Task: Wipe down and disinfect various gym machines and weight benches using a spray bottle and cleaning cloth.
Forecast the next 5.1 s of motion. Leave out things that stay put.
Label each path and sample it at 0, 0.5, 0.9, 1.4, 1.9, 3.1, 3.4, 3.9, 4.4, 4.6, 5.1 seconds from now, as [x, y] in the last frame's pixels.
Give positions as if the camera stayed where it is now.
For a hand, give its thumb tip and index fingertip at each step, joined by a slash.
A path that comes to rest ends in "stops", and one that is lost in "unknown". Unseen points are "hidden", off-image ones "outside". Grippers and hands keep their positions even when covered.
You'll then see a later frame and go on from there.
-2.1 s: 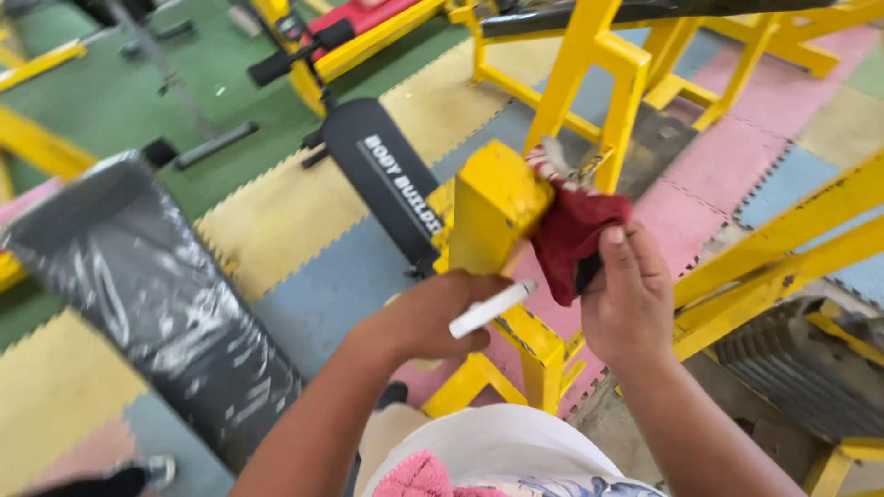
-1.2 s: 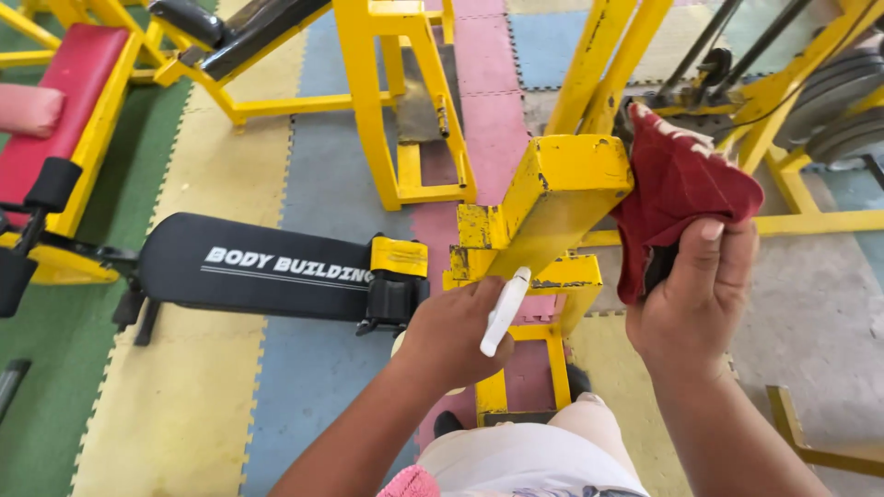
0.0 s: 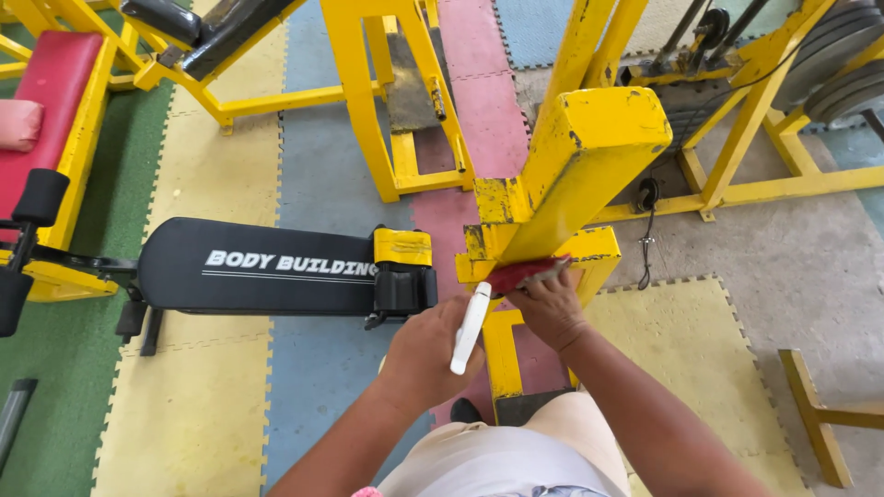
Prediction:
white-nozzle spray bottle: [468, 330] [484, 321] [489, 323] [489, 320] [483, 325] [448, 339] [415, 316] [419, 318] [420, 324] [424, 328] [427, 332]
red and black cleaning cloth: [528, 273] [632, 154] [531, 270] [586, 127] [580, 129] [506, 181] [512, 238] [479, 241] [461, 245] [458, 245] [459, 232]
left hand: [474, 344]/[472, 300] [487, 339]/[488, 289] [496, 342]/[497, 289] [493, 339]/[495, 282] [490, 347]/[485, 286] [456, 359]/[452, 318] [434, 337]/[413, 287] [435, 336]/[415, 285] [436, 337]/[422, 289] [439, 337]/[424, 293] [437, 350]/[422, 306]
right hand: [519, 301]/[504, 293] [580, 202]/[592, 185] [521, 298]/[513, 291] [562, 193]/[555, 159] [513, 182]/[520, 159] [469, 243]/[454, 204] [492, 305]/[470, 292] [462, 286]/[454, 244] [468, 291]/[447, 249] [467, 292]/[444, 246] [462, 274]/[438, 237]

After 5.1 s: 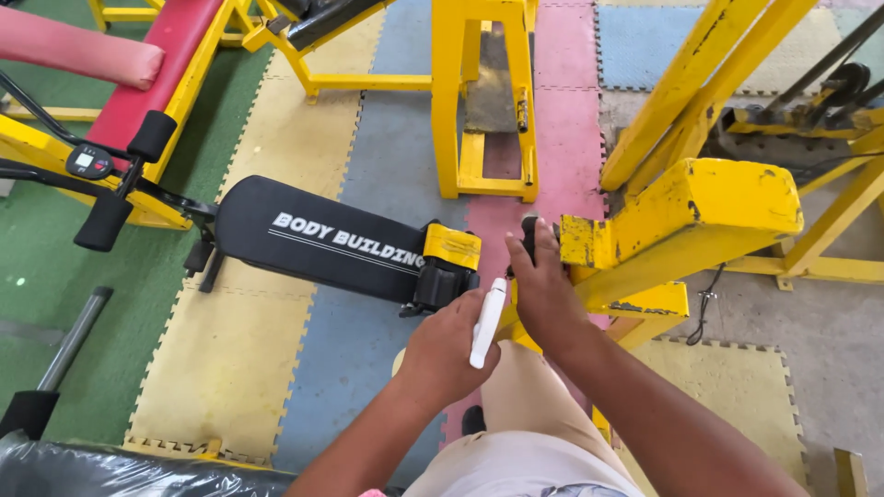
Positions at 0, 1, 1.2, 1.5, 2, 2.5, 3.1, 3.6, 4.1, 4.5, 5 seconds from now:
white-nozzle spray bottle: [486, 326] [490, 299] [493, 290] [501, 280] [490, 262] [470, 289] [470, 268] [454, 249] [452, 253] [450, 267] [445, 294]
red and black cleaning cloth: [533, 237] [559, 269] [551, 269] [547, 272] [549, 258] [522, 356] [473, 328] [517, 298] [518, 269] [502, 298] [522, 411]
left hand: [493, 345]/[487, 300] [497, 311]/[509, 270] [496, 303]/[512, 265] [503, 297]/[519, 266] [481, 279]/[513, 252] [449, 297]/[476, 279] [457, 282]/[484, 261] [446, 263]/[464, 243] [441, 267]/[469, 247] [437, 279]/[469, 262] [430, 300]/[468, 288]
right hand: [526, 279]/[512, 237] [542, 313]/[532, 273] [533, 307]/[532, 267] [532, 306]/[545, 262] [522, 294]/[536, 257] [494, 397]/[532, 356] [457, 357]/[464, 321] [495, 341]/[517, 307] [499, 312]/[517, 273] [482, 335]/[506, 300] [513, 425]/[527, 419]

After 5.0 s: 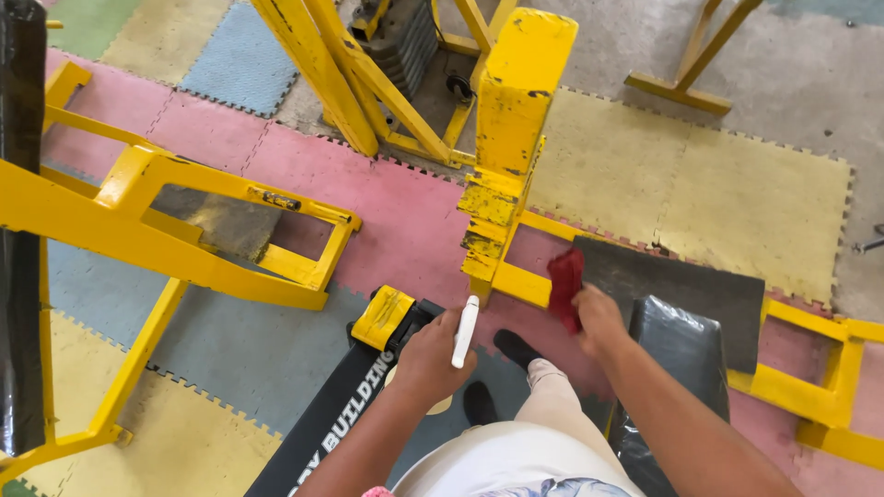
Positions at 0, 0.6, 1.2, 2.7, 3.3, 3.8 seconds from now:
white-nozzle spray bottle: [464, 335] [455, 329] [464, 320] [499, 329] [489, 332] [487, 321]
red and black cleaning cloth: [565, 287] [501, 266] [499, 240] [492, 173] [459, 204] [479, 202]
left hand: [469, 352]/[462, 311] [466, 339]/[457, 295] [475, 321]/[473, 278] [512, 332]/[508, 285] [503, 334]/[495, 285] [500, 324]/[490, 280]
right hand: [578, 298]/[571, 285] [498, 291]/[512, 252] [486, 287]/[499, 236] [482, 214]/[478, 188] [472, 197]/[460, 214] [465, 248]/[448, 236]

